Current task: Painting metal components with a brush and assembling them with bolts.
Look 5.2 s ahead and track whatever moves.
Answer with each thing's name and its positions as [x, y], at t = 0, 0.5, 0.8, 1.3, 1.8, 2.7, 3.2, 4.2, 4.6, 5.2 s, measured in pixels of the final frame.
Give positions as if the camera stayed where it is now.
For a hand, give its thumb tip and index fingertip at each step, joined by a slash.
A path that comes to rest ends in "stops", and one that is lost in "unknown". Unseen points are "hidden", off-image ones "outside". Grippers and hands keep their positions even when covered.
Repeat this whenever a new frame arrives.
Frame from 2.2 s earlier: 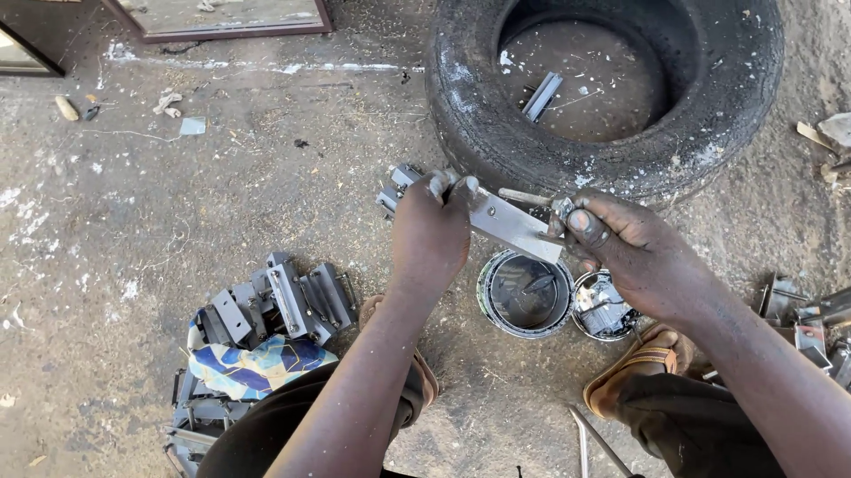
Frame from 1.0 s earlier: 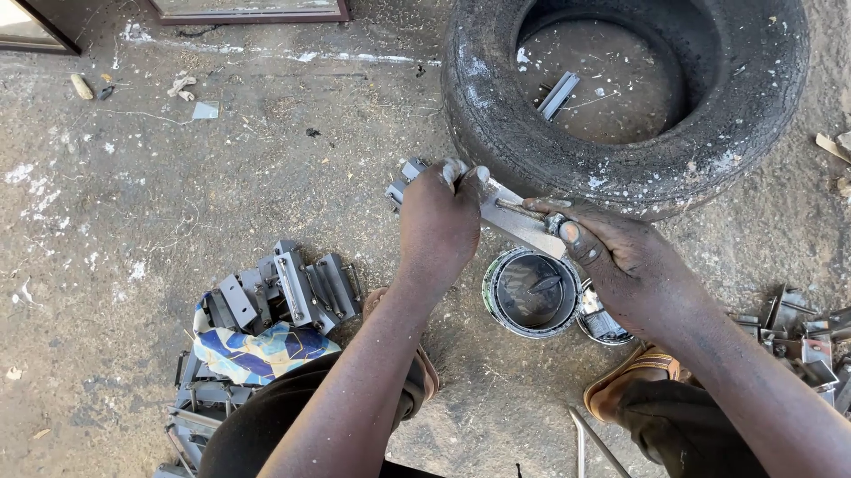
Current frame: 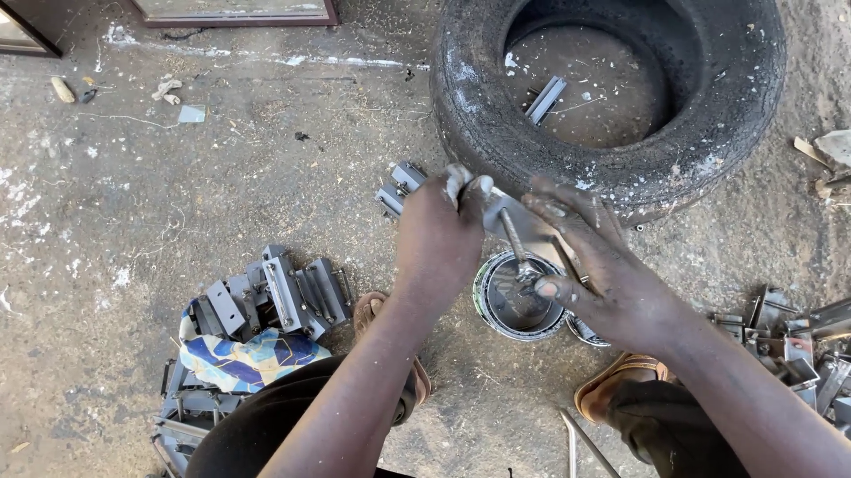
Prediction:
grey angle bracket with holes: [516, 223] [522, 231] [524, 246] [492, 234] [518, 240] [503, 238] [498, 246] [435, 192] [484, 216] [469, 158]
flat bar with two bolts: [539, 255] [540, 240] [547, 256] [566, 243] [568, 231] [535, 240] [626, 197] [459, 367] stops
flat bar with two bolts: hidden hidden hidden hidden hidden hidden hidden [421, 280] [420, 265] [629, 200]
left hand: [481, 192]/[488, 205] [511, 198]/[502, 223] [479, 202]/[485, 219] [459, 205]/[443, 198] [465, 202]/[464, 207] [453, 192]/[456, 205] [460, 202]/[453, 204] [370, 188]/[384, 186] [434, 235]/[441, 229] [455, 210]/[454, 212]
right hand: [542, 284]/[524, 199] [556, 272]/[551, 176] [577, 244]/[557, 208] [591, 259]/[577, 262] [604, 220]/[588, 249] [569, 238]/[548, 241] [676, 175]/[645, 212] [415, 287]/[426, 285] [428, 292]/[430, 290] [631, 217]/[614, 218]

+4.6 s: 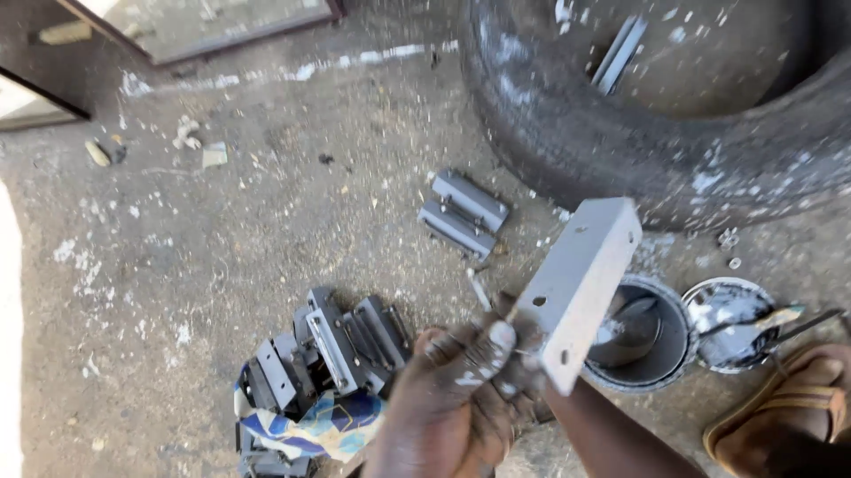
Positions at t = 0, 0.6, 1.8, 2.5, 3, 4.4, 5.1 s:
grey angle bracket with holes: [578, 292] [553, 235] [645, 230] [693, 268] [706, 284] [633, 250] [466, 197]
flat bar with two bolts: [481, 295] outside [817, 236] outside outside [686, 247] hidden
left hand: [505, 332]/[513, 311] [538, 317]/[537, 315] [607, 336]/[608, 311] [625, 360]/[620, 342] [633, 371]/[651, 358] [602, 330]/[608, 312] [491, 277]/[519, 269]
right hand: [496, 328]/[498, 322] outside/[843, 301] outside/[776, 266] outside outside [741, 356]/[707, 316] [547, 406]/[523, 382]

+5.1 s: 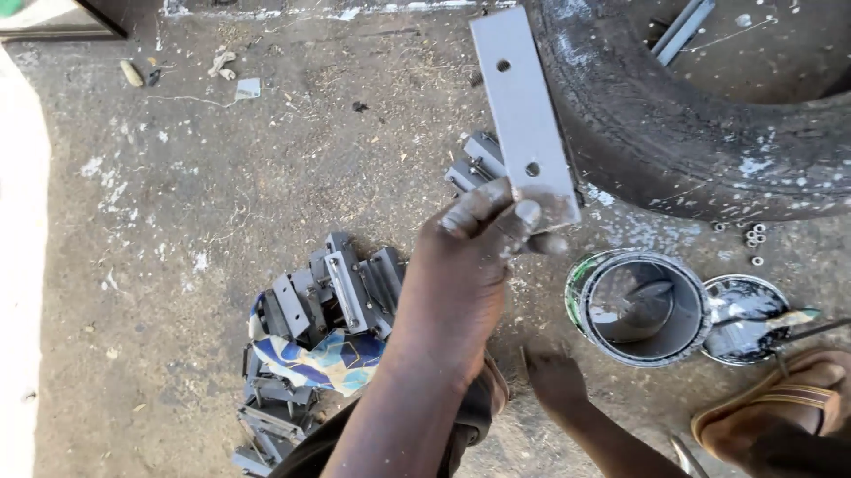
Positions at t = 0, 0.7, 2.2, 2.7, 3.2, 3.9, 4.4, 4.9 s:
grey angle bracket with holes: [524, 119] [640, 153] [703, 163] [712, 171] [718, 173] [736, 189] [710, 190] [731, 195]
flat bar with two bolts: [535, 368] outside outside outside outside outside outside outside
left hand: [535, 203]/[564, 199] [595, 255]/[622, 236] [625, 271]/[616, 239] [633, 269]/[647, 258] [639, 272]/[599, 230] [647, 276]/[668, 271] [626, 281]/[613, 249] [653, 310]/[654, 264]
right hand: [540, 370]/[520, 345] outside outside outside outside outside outside/[842, 147] outside

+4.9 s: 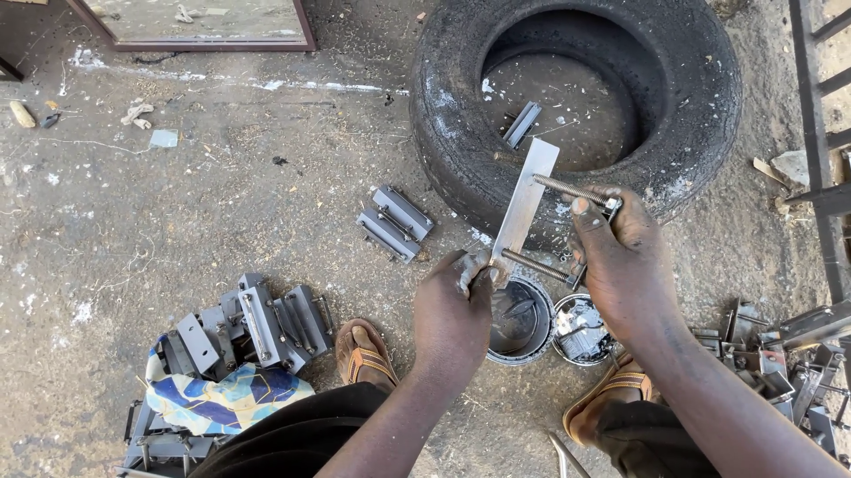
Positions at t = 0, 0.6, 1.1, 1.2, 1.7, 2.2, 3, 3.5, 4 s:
grey angle bracket with holes: [524, 210] [505, 237] [549, 282] [564, 286] [522, 247] [435, 255] [453, 121] [487, 150] [621, 197]
flat bar with two bolts: [582, 236] [577, 245] outside hidden hidden hidden [496, 269] [612, 203] [749, 200]
flat bar with two bolts: hidden hidden [561, 305] [558, 298] [538, 257] [447, 275] hidden hidden hidden
left hand: [491, 284]/[492, 257] [489, 286]/[499, 285] [540, 312]/[541, 304] [550, 315]/[553, 308] [516, 288]/[514, 280] [424, 369]/[431, 361] [447, 168]/[450, 163] [474, 192]/[497, 200] [598, 254]/[611, 249]
right hand: [585, 210]/[576, 199] [580, 230]/[558, 211] outside outside/[828, 249] [823, 359]/[779, 304] [725, 363]/[698, 320] [491, 269]/[492, 234] [635, 199]/[632, 184] [775, 188]/[751, 200]

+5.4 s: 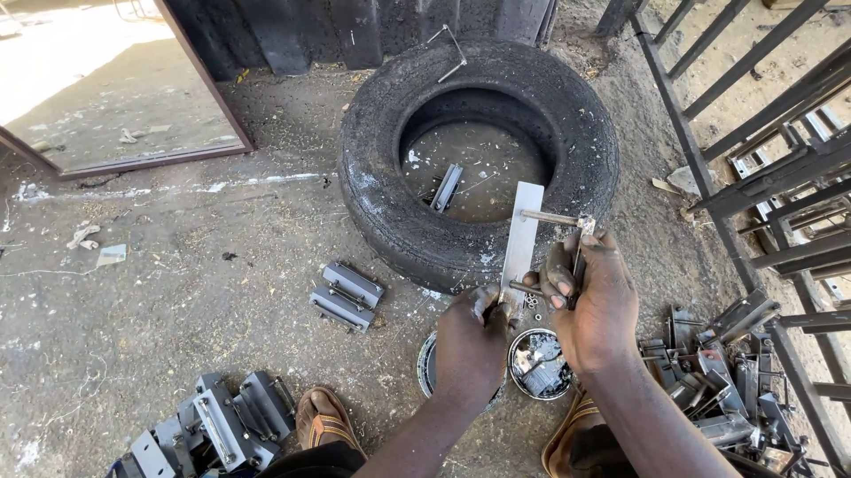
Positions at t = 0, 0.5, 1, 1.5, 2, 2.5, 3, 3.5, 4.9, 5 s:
grey angle bracket with holes: [520, 247] [522, 241] [526, 252] [532, 249] [536, 243] [527, 238] [518, 242] [508, 249] [523, 294] [512, 298]
flat bar with two bolts: [574, 255] [568, 254] [570, 256] [568, 254] [579, 256] [566, 256] [549, 263] [524, 263] [521, 301] [507, 300]
flat bar with two bolts: hidden hidden hidden hidden hidden [547, 260] [541, 235] hidden hidden hidden
left hand: [502, 310]/[508, 297] [506, 308]/[510, 303] [517, 316]/[521, 295] [521, 317]/[527, 299] [521, 314]/[527, 303] [503, 310]/[513, 293] [499, 310]/[493, 290] [538, 304]/[497, 268] [528, 313]/[510, 318] [513, 309]/[508, 312]
right hand: [585, 245]/[573, 250] [583, 225]/[566, 222] [579, 240]/[614, 227] [593, 216]/[573, 220] [625, 218]/[599, 187] [590, 224]/[532, 226] [553, 239]/[569, 198] [526, 246]/[551, 215] [515, 267]/[527, 247] [533, 258]/[537, 242]

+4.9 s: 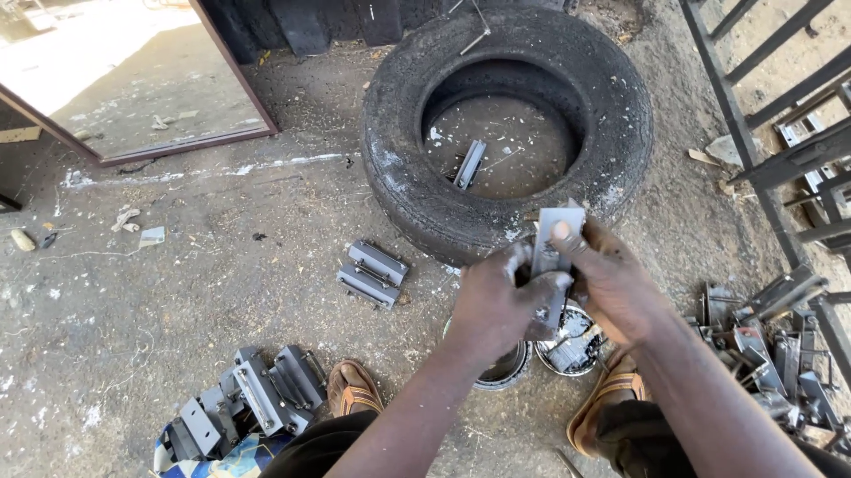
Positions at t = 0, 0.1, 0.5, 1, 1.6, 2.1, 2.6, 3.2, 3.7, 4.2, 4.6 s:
grey angle bracket with holes: [555, 266] [543, 269] [500, 253] [396, 207] [405, 229] [421, 217] [396, 203] [406, 205] [412, 205] [431, 209] [462, 209]
flat bar with two bolts: [552, 272] [538, 272] [497, 256] [393, 208] [402, 234] [421, 220] [397, 204] [407, 204] [413, 206] [431, 211] [463, 213]
paintbrush with green-tipped handle: [576, 347] [576, 347] [576, 347] [576, 347] [577, 335] [557, 262] [469, 326] [470, 329] [482, 353] [559, 231] [606, 222]
left hand: [559, 285]/[540, 290] [544, 280]/[538, 284] [500, 254]/[495, 265] [394, 211]/[396, 203] [395, 230]/[384, 236] [417, 218]/[418, 212] [394, 197]/[397, 194] [399, 201]/[403, 201] [410, 198]/[411, 197] [433, 212]/[425, 217] [461, 217]/[454, 212]
right hand: [547, 237]/[558, 218] [566, 228]/[568, 213] [523, 276]/[533, 243] [553, 335]/[562, 329] [577, 334]/[594, 352] [561, 268]/[564, 267] [486, 334]/[496, 329] [495, 341]/[494, 330] [504, 355]/[511, 355] [615, 223]/[607, 229] [630, 220]/[628, 219]

